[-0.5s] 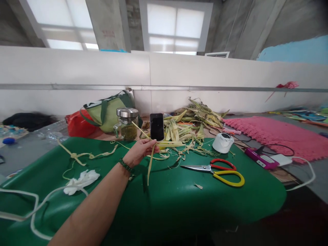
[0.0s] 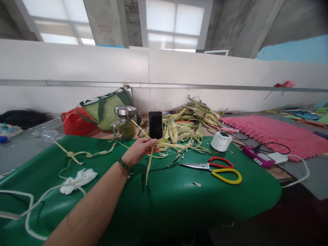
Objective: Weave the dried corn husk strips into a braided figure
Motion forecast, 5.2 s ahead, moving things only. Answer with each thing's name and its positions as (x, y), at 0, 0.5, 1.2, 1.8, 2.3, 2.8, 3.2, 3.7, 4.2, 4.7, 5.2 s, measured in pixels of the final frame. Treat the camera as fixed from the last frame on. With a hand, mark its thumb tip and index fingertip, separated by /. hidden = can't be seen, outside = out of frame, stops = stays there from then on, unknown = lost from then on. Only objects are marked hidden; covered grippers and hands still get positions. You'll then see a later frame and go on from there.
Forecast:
crossed dried corn husk strips: (153, 142) (151, 140) (145, 135) (157, 142) (158, 145) (158, 144) (158, 144) (159, 145) stops
left hand: (158, 141)/(157, 144) (154, 138)/(155, 141) (145, 131)/(145, 135) (161, 142)/(161, 135) (164, 143)/(164, 141) (160, 140)/(163, 138) (161, 140)/(163, 139) (163, 142)/(165, 141) (165, 143)/(165, 146) (163, 141)/(163, 147) (164, 144)/(165, 141)

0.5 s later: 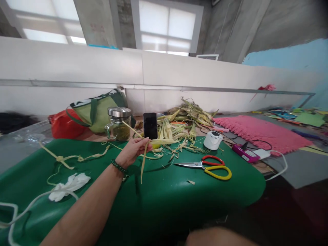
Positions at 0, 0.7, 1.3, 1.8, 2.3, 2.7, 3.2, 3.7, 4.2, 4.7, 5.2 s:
crossed dried corn husk strips: (147, 141) (140, 137) (152, 143) (154, 146) (153, 145) (153, 145) (154, 146) (155, 147) (155, 147) stops
left hand: (150, 139)/(150, 142) (141, 133)/(141, 136) (156, 143)/(156, 136) (159, 144)/(159, 142) (155, 140)/(158, 139) (156, 141)/(158, 140) (158, 142)/(160, 142) (160, 143)/(160, 147) (158, 141)/(158, 148) (160, 144)/(160, 142) (161, 144)/(162, 144)
right hand: outside (178, 129)/(178, 132) (166, 132)/(169, 135) (162, 137)/(163, 139) (158, 143)/(159, 144) (159, 143)/(159, 144) (160, 144)/(160, 145) (159, 146)/(160, 146) (157, 148)/(158, 139) (160, 146)/(160, 136) (164, 143)/(163, 134)

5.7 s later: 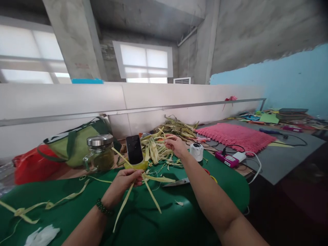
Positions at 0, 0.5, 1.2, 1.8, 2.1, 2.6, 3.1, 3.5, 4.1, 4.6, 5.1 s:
crossed dried corn husk strips: (140, 176) (139, 174) (134, 171) (131, 167) (128, 165) (129, 166) (121, 164) (109, 159) (87, 209) (100, 212) (106, 215)
left hand: (145, 170)/(143, 175) (144, 169)/(140, 176) (141, 167)/(137, 174) (135, 164)/(132, 171) (131, 163)/(131, 168) (131, 163)/(131, 169) (124, 160)/(125, 164) (104, 158)/(113, 159) (87, 206)/(90, 204) (101, 208)/(100, 210) (116, 207)/(114, 212)
right hand: (165, 140)/(166, 136) (173, 132)/(176, 131) (172, 139)/(175, 138) (160, 157)/(163, 153) (159, 165)/(160, 158) (160, 169)/(160, 163) (156, 158)/(156, 152) (142, 173)/(143, 166) (136, 185)/(135, 174) (121, 186)/(124, 191) (109, 207)/(117, 202)

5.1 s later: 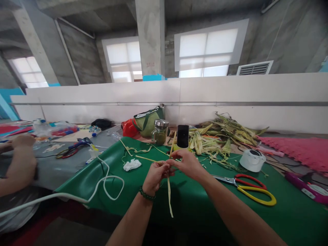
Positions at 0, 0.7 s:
left hand: (173, 163)/(171, 166) (160, 156)/(164, 161)
right hand: (170, 160)/(173, 161) (191, 138)/(192, 143)

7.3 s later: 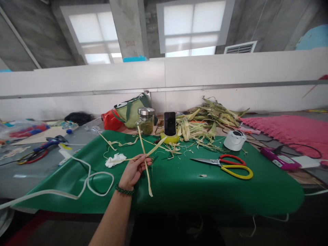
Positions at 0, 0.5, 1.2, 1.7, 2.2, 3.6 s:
crossed dried corn husk strips: (145, 157) (145, 157) (161, 128) (164, 136) (167, 137) (163, 134)
left hand: (145, 156)/(147, 155) (145, 156)/(146, 155) (162, 128)/(162, 127) (168, 135)/(167, 138) (170, 137)/(168, 139) (166, 134)/(164, 135)

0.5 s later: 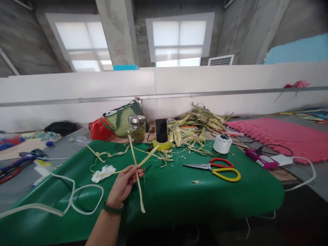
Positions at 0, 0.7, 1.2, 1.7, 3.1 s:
crossed dried corn husk strips: (137, 167) (152, 136) (156, 143) (159, 144) (156, 142)
left hand: (137, 167)/(138, 165) (154, 136)/(153, 135) (160, 143)/(159, 145) (162, 145)/(161, 146) (159, 142)/(157, 143)

